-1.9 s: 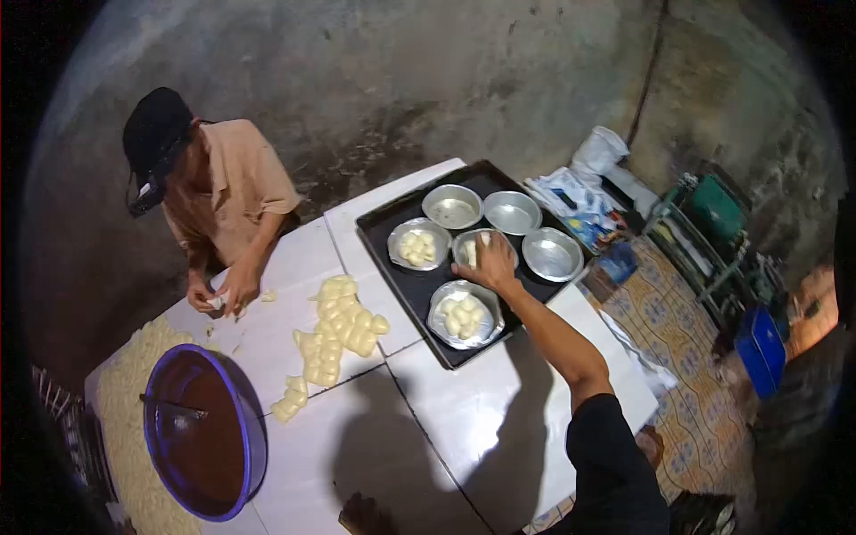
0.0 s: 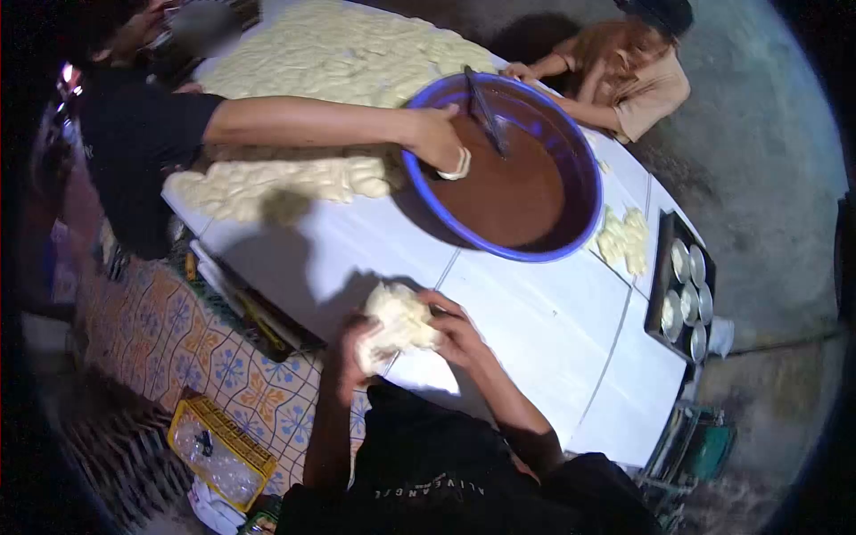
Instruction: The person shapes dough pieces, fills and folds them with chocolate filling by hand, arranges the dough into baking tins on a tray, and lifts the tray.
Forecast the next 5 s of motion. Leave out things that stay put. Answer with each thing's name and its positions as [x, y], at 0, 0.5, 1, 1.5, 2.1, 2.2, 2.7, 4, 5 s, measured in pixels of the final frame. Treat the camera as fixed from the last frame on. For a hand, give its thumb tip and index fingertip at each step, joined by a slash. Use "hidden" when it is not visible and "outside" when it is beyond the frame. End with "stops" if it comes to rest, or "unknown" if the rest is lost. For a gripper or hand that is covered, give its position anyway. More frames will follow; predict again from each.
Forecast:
clump of raw dough portions: [396, 325] [546, 359] [569, 370] [594, 374] stops
small dough piece: hidden hidden [641, 404] [569, 388] [597, 371] [613, 351] [573, 252] hidden hidden
left hand: [376, 325]/[383, 307] [510, 369]/[526, 342] [534, 393]/[547, 355] [551, 379]/[556, 342] [562, 344]/[580, 349] [561, 307]/[584, 317] [575, 238]/[548, 246] [558, 369]/[565, 333] [556, 376]/[562, 371]
right hand: [428, 322]/[417, 297] [542, 377]/[551, 364] [639, 410]/[651, 394] [556, 386]/[566, 370] [582, 381]/[572, 327] [591, 381]/[574, 316] [566, 330]/[565, 305] [571, 373]/[580, 352] [571, 380]/[570, 360]

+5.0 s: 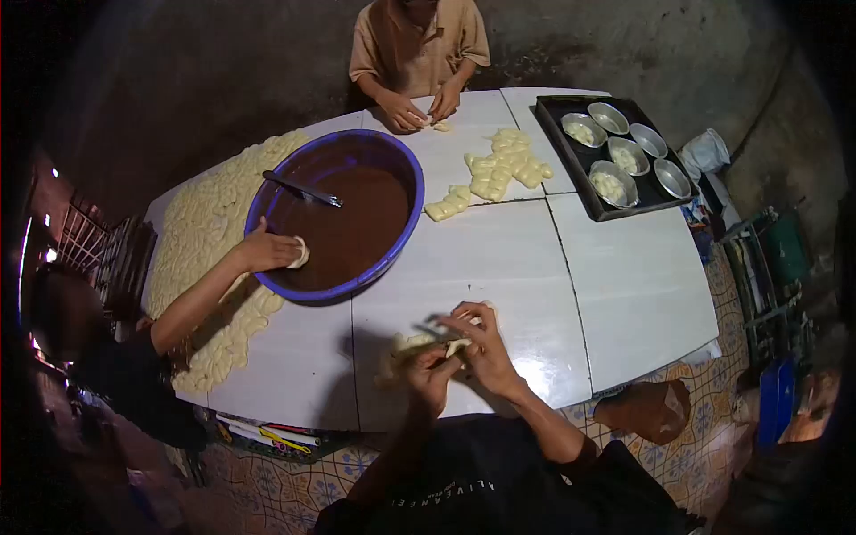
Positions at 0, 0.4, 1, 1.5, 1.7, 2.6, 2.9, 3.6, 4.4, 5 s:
clump of raw dough portions: [403, 356] [403, 356] [403, 356] [403, 356] [403, 356] [402, 346] [397, 350] [393, 342] stops
small dough piece: [455, 346] [390, 238] [432, 294] [459, 329] [460, 343] [487, 299] stops
small dough piece: hidden hidden hidden hidden hidden [445, 351] [526, 337] [459, 345] [418, 290] [468, 332]
left hand: [450, 352]/[454, 344] [338, 228]/[390, 233] [372, 268]/[425, 274] [454, 335]/[455, 323] [462, 336]/[461, 334] [445, 366]/[432, 335] [455, 369]/[440, 340] [429, 338]/[447, 325] [358, 252]/[413, 265] [461, 335]/[463, 329]
right hand: [450, 351]/[442, 331] [470, 329]/[453, 282] [452, 307]/[440, 303] [467, 330]/[468, 319] [466, 344]/[461, 333] [463, 353]/[446, 326] [523, 340]/[517, 330] [439, 351]/[434, 319] [452, 304]/[435, 300] [470, 329]/[467, 317]

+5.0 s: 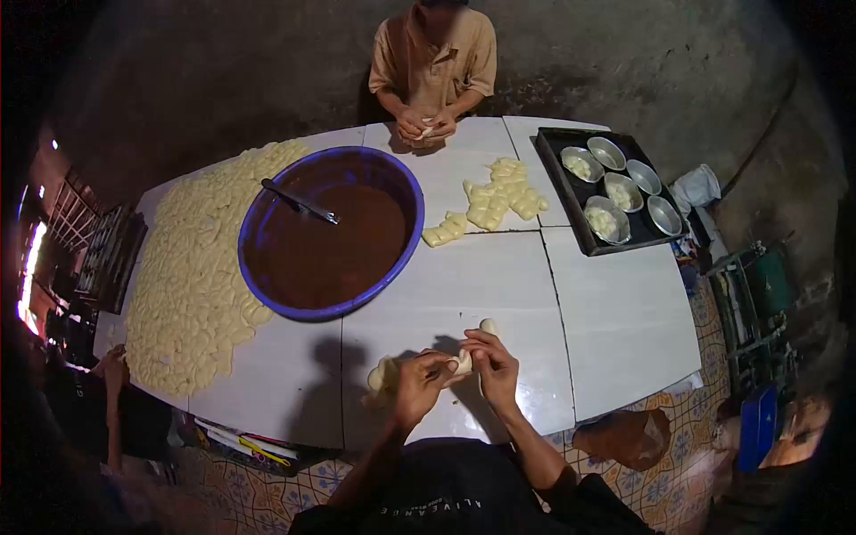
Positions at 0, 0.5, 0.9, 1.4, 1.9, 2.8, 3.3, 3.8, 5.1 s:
small dough piece: [461, 361] [461, 390] [477, 337] stops
small dough piece: hidden hidden hidden [493, 397] [518, 366] [437, 368] [422, 301] [397, 307] [463, 331]
left hand: [455, 364]/[457, 358] [453, 371]/[434, 333] [375, 362]/[372, 351] [425, 394]/[418, 363] [484, 402]/[486, 402] [433, 375]/[439, 367] [354, 291]/[407, 288] [375, 280]/[398, 285] [444, 369]/[424, 333]
right hand: [464, 359]/[461, 347] [466, 373]/[458, 358] [508, 339]/[502, 318] [476, 410]/[483, 400] [525, 373]/[533, 364] [448, 371]/[440, 352] [453, 379]/[454, 309] [451, 340]/[454, 314] [463, 344]/[451, 315]

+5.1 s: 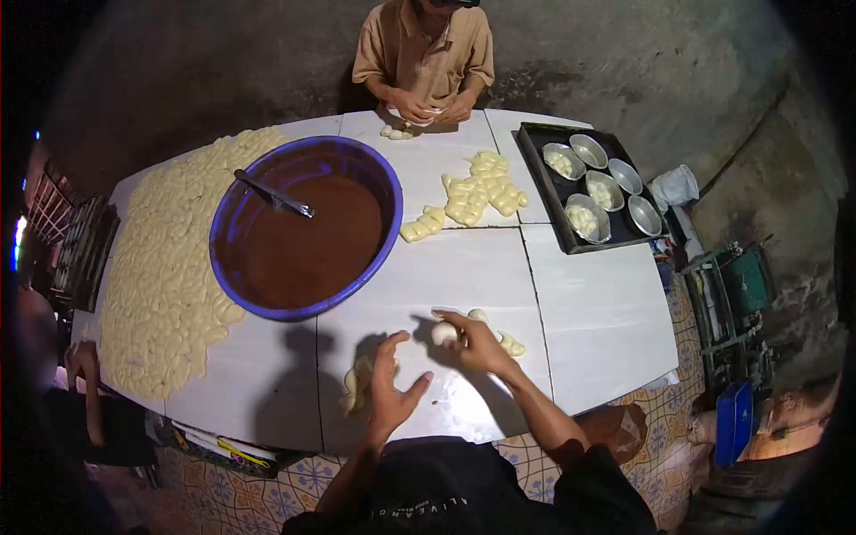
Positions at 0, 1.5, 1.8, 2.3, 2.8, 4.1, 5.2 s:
clump of raw dough portions: [357, 385] [357, 385] [357, 385] [357, 385] [357, 385] [375, 377] [351, 381]
small dough piece: [511, 345] [409, 313] [342, 280] [396, 338] [424, 369] [465, 308] [465, 308]
left hand: [426, 373]/[405, 336] [334, 300]/[381, 285] [340, 254]/[335, 264] [376, 337]/[386, 327] [429, 366]/[425, 364] [363, 384]/[363, 364] [357, 390]/[318, 362]
right hand: [444, 346]/[432, 316] [433, 388]/[413, 324] [413, 364]/[410, 319] [407, 353]/[404, 339] [432, 373]/[426, 361] [395, 381]/[377, 361] [409, 394]/[402, 378]

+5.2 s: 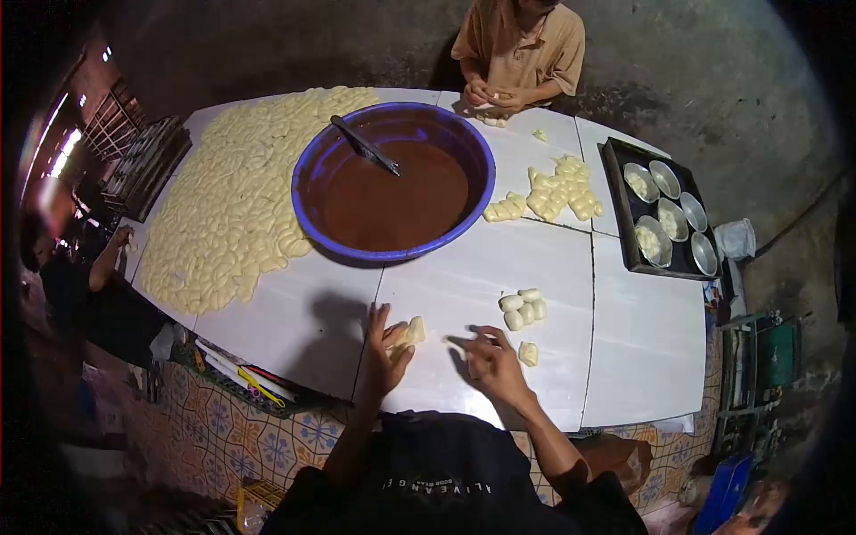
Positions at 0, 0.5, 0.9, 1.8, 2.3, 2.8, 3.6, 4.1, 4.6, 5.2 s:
clump of raw dough portions: [408, 334] [394, 338] [464, 327] hidden hidden hidden hidden hidden hidden hidden
small dough piece: hidden hidden hidden [471, 350] [473, 341] [475, 336] [478, 328] [496, 355] [529, 328] hidden
left hand: [410, 346]/[380, 308] [398, 341]/[398, 332] [451, 324]/[454, 299] [445, 314]/[460, 296] [449, 332]/[463, 328] [429, 202]/[416, 208] [468, 336]/[469, 322] [499, 365]/[496, 358] [478, 377]/[484, 362] [442, 332]/[449, 343]
right hand: [463, 359]/[460, 342] [523, 353]/[520, 347] [490, 353]/[505, 318] [466, 347]/[466, 328] [465, 335]/[451, 316] [477, 327]/[481, 280] [481, 334]/[481, 321] [494, 369]/[494, 342] [532, 339]/[552, 303] [507, 324]/[535, 286]

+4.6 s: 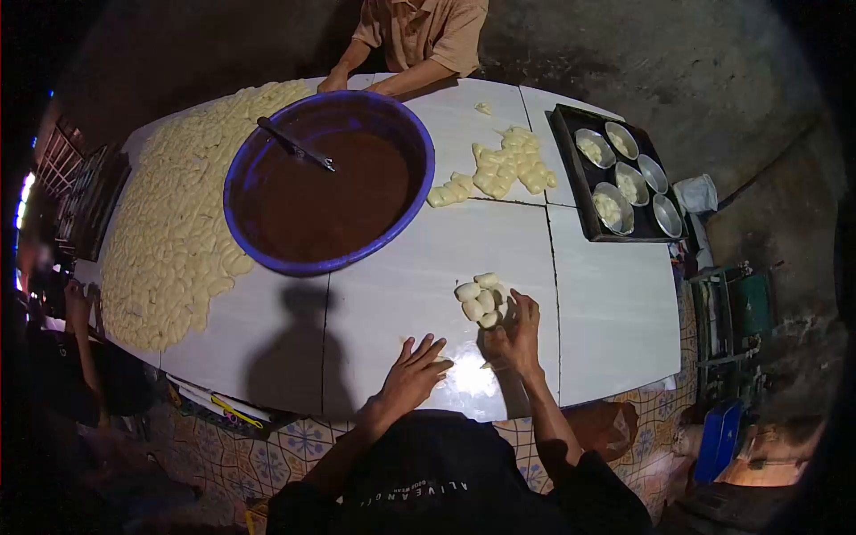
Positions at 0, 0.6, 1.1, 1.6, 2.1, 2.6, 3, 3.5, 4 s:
cluster of filled dough balls: hidden [478, 295] [532, 294] [678, 208] [664, 221] stops
small dough piece: hidden hidden hidden [481, 324] [542, 291] [484, 318] [449, 327] [396, 274] [358, 233]
left hand: [444, 375]/[448, 359] [398, 336]/[408, 346] [407, 325]/[415, 331] [474, 300]/[480, 302] [519, 271]/[538, 267] [483, 324]/[473, 308] [431, 324]/[438, 315] [380, 195]/[368, 231] [365, 191]/[356, 231]
right hand: [495, 329]/[511, 289] [466, 317]/[491, 273] [555, 270]/[536, 263] [676, 202]/[683, 201] [594, 273]/[592, 261] [485, 313]/[480, 302] [439, 328]/[421, 310] [447, 294]/[442, 268] [432, 292]/[431, 273]

